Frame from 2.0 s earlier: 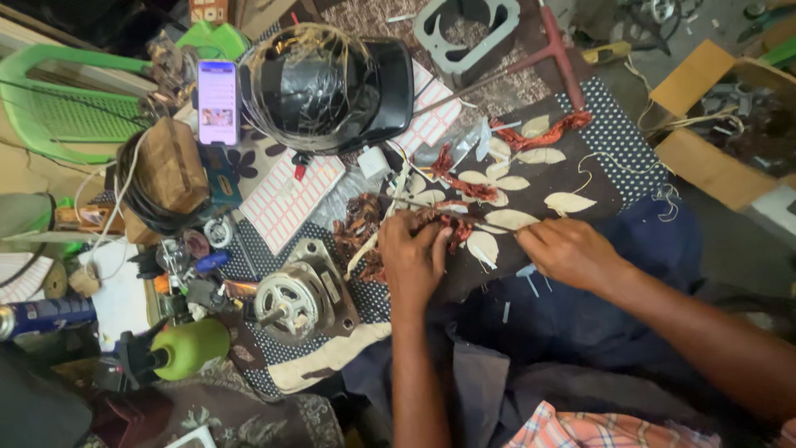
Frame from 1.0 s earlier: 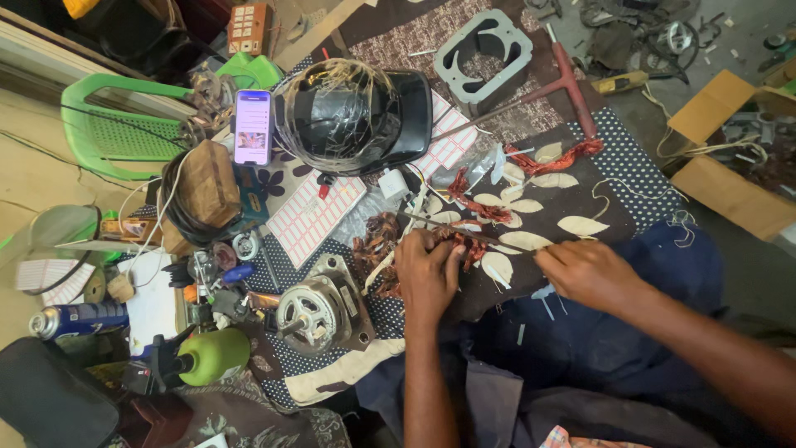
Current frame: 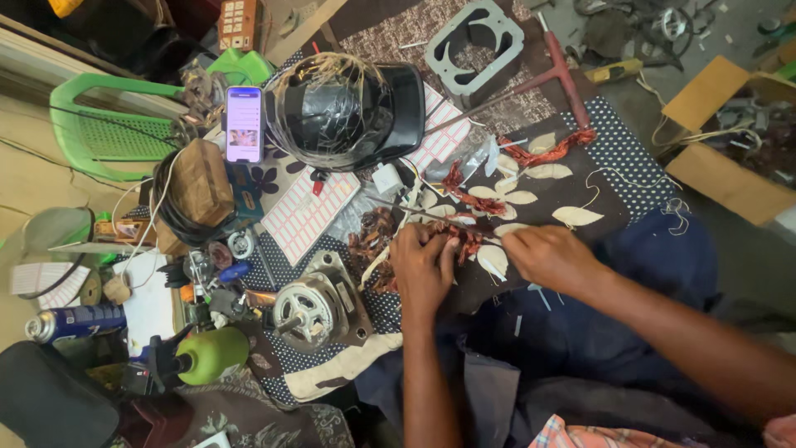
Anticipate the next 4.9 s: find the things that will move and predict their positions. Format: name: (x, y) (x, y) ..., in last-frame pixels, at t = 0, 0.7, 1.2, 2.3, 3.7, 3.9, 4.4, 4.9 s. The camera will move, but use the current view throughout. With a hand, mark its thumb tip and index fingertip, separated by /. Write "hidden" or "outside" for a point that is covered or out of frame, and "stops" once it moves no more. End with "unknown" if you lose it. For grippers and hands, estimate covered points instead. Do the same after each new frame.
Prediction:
hacksaw blade: (458, 225) (443, 221) (477, 234) (485, 239) (451, 230) (477, 235) (489, 190) (485, 157)
left hand: (455, 242)/(445, 240) (456, 244)/(446, 240) (455, 246)/(447, 242) (455, 247)/(448, 241) (456, 251)/(449, 244) (455, 250)/(448, 243) (465, 256)/(452, 247) (467, 267)/(460, 250)
right hand: (512, 248)/(516, 248) (485, 241)/(496, 240) (528, 260)/(534, 257) (530, 258)/(531, 252) (511, 254)/(503, 243) (532, 258)/(524, 250) (518, 209)/(525, 205) (512, 213)/(519, 209)

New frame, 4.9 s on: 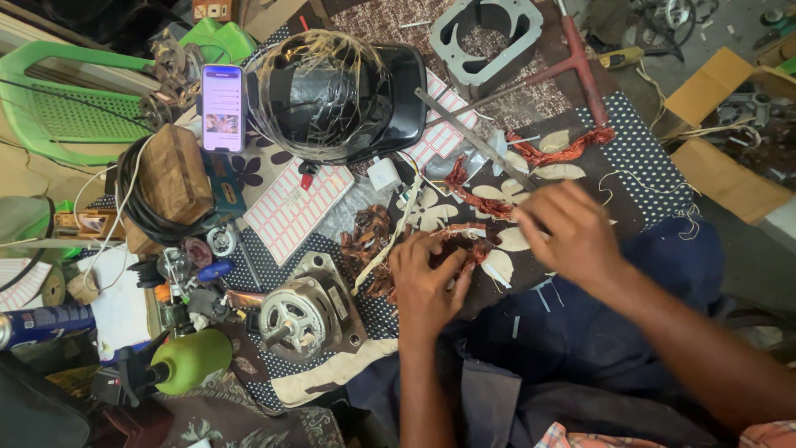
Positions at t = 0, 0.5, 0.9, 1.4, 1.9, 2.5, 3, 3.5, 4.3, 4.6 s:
large tangled copper winding bundle: (445, 246) (444, 245) (446, 240) (451, 245) (457, 254) (459, 257) (458, 258) (467, 269) (475, 276) (475, 279)
short curled copper wire bunch: hidden (496, 253) (536, 215) (542, 191) stops
left hand: (467, 270)/(461, 253) (464, 266)/(458, 245) (452, 254)/(447, 244) (450, 241)/(442, 227) (457, 245)/(451, 240) (453, 245)/(449, 241) (450, 246)/(444, 242) (466, 259)/(461, 248) (477, 268)/(471, 257) (467, 268)/(463, 259)
right hand: (519, 215)/(527, 211) (504, 258)/(504, 241) (546, 206)/(540, 190) (526, 222)/(523, 212) (481, 255)/(477, 236) (488, 255)/(476, 242) (486, 258)/(478, 245) (484, 260)/(471, 243) (491, 273)/(479, 257) (495, 257)/(479, 257)

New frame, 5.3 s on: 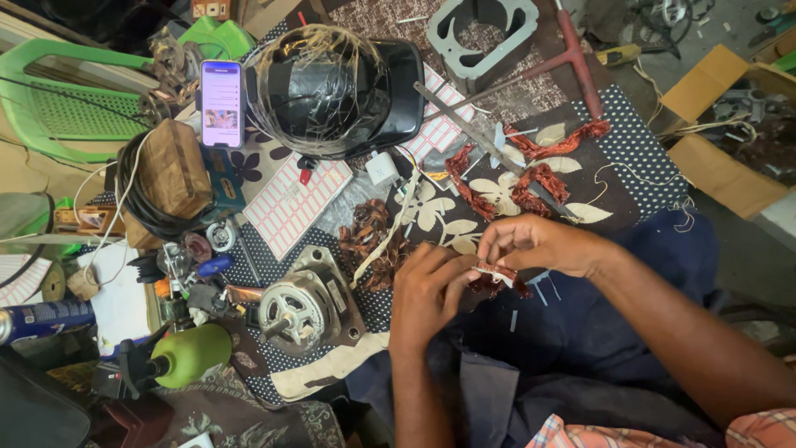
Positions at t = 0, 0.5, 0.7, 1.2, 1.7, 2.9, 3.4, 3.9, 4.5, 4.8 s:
large tangled copper winding bundle: (478, 275) (472, 270) (471, 270) (471, 260) (467, 257) (458, 254) (466, 254) (467, 258) (468, 261) (462, 250)
left hand: (475, 275)/(473, 261) (473, 266)/(468, 255) (473, 267)/(469, 253) (471, 268)/(471, 250) (473, 264)/(469, 248) (474, 259)/(468, 245) (473, 259)/(467, 245) (473, 266)/(468, 251) (467, 270)/(464, 254) (463, 254)/(459, 241)
right hand: (500, 269)/(485, 262) (495, 248)/(489, 250) (495, 246)/(490, 249) (493, 240)/(482, 239) (490, 254)/(488, 253) (516, 196)/(504, 185) (496, 248)/(490, 246) (495, 256)/(489, 258) (487, 260)/(486, 266) (497, 244)/(480, 240)

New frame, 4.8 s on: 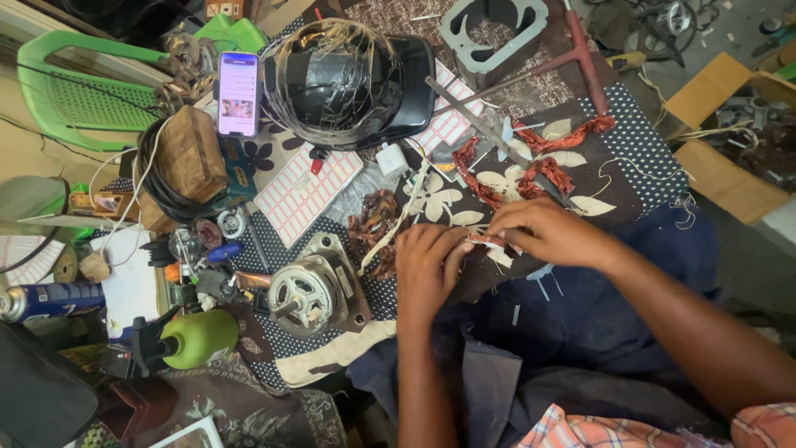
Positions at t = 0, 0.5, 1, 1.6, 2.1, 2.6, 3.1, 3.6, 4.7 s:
large tangled copper winding bundle: (468, 241) (464, 233) (465, 234) (467, 244) (441, 233) stops
left hand: (469, 244)/(465, 232) (467, 232)/(461, 221) (468, 233)/(462, 222) (464, 254)/(468, 238) (465, 261)/(472, 245) (472, 265)/(476, 251) (481, 265)/(478, 241) (480, 266)/(477, 248) (475, 259)/(476, 244)
right hand: (502, 237)/(485, 232) (485, 236)/(482, 217) (482, 237)/(476, 223) (491, 260)/(483, 246) (498, 260)/(490, 248) (499, 256)/(493, 248) (499, 263)/(495, 254) (495, 262)/(494, 257) (489, 263)/(484, 239)

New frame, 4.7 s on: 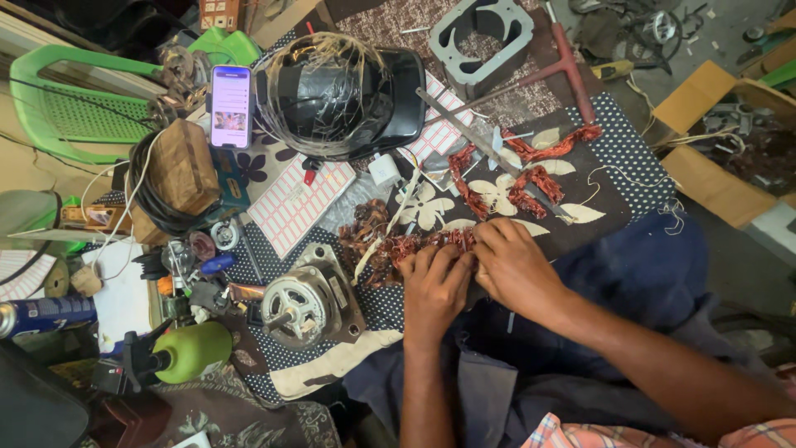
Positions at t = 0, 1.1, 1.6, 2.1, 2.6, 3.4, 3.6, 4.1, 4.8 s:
hacksaw blade: (496, 156) (496, 156) (495, 156) (495, 156) (497, 159) (488, 129) (468, 166) (470, 208) (462, 235)
large tangled copper winding bundle: (433, 244) (442, 240) (442, 243) (443, 248) (444, 249) (448, 251) (444, 250) stops
short curled copper wire bunch: (535, 185) (535, 185) (527, 187) (522, 188) (480, 183) stops
left hand: (468, 267)/(469, 252) (473, 264)/(465, 234) (462, 270)/(460, 246) (466, 282)/(466, 250) (467, 281)/(466, 249) (463, 274)/(442, 233) (454, 269)/(434, 232) (466, 258)/(418, 228) (464, 251)/(418, 232)
right hand: (482, 271)/(477, 247) (540, 211)/(547, 202) (540, 217)/(554, 200) (549, 217)/(546, 187) (541, 205)/(544, 192) (555, 197)/(552, 170) (526, 226)/(515, 205) (515, 231)/(509, 224) (491, 277)/(487, 254)

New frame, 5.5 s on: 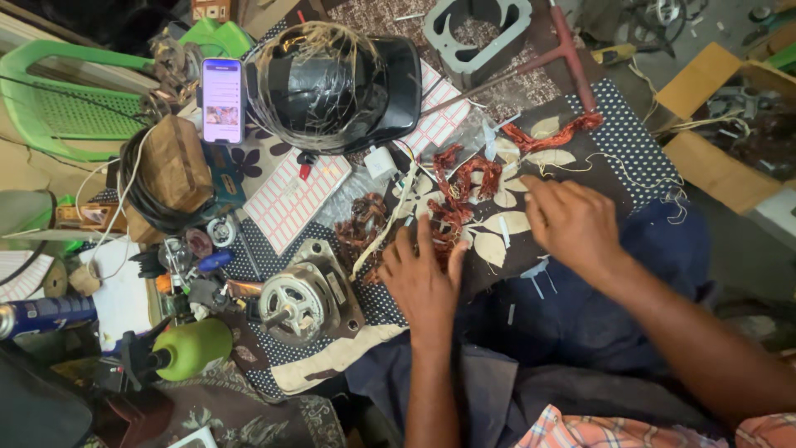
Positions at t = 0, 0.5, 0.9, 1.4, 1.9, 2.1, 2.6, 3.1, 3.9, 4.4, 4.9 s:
hacksaw blade: (500, 147) (487, 163) (486, 161) (500, 158) stops
left hand: (463, 242)/(421, 215) (445, 232)/(451, 218) (438, 239)/(442, 224) (440, 232)/(440, 228) (442, 231)/(443, 222) (438, 232)/(440, 222) (437, 226)/(434, 224) stops
right hand: (531, 199)/(524, 179) (522, 200)/(524, 182) (523, 199)/(525, 181) (497, 228)/(497, 216) (462, 244)/(457, 233) (463, 243)/(460, 234) (461, 242)/(462, 236) (467, 251)/(462, 235) (465, 256)/(465, 237) (470, 252)/(463, 235) (468, 261)/(462, 243)

